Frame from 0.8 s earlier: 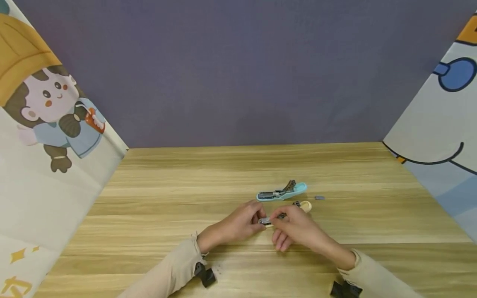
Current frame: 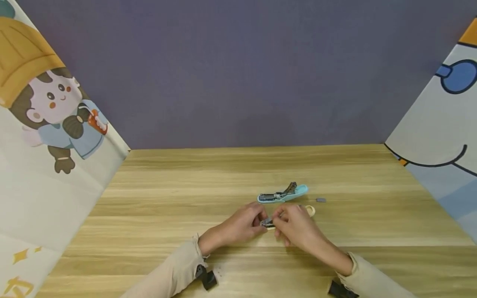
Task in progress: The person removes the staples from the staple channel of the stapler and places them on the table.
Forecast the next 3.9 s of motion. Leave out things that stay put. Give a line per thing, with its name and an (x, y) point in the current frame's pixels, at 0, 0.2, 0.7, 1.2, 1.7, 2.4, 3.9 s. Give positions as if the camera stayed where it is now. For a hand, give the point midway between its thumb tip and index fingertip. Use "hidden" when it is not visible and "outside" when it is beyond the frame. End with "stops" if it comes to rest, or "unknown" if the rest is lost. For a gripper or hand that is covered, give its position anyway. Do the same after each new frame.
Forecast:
small silver strip of staples: (268, 222) (270, 218) (282, 213) (297, 209) (305, 195) (317, 186) (321, 211)
right hand: (277, 223) (279, 221) (291, 217) (307, 213) (315, 198) (327, 187) (331, 215)

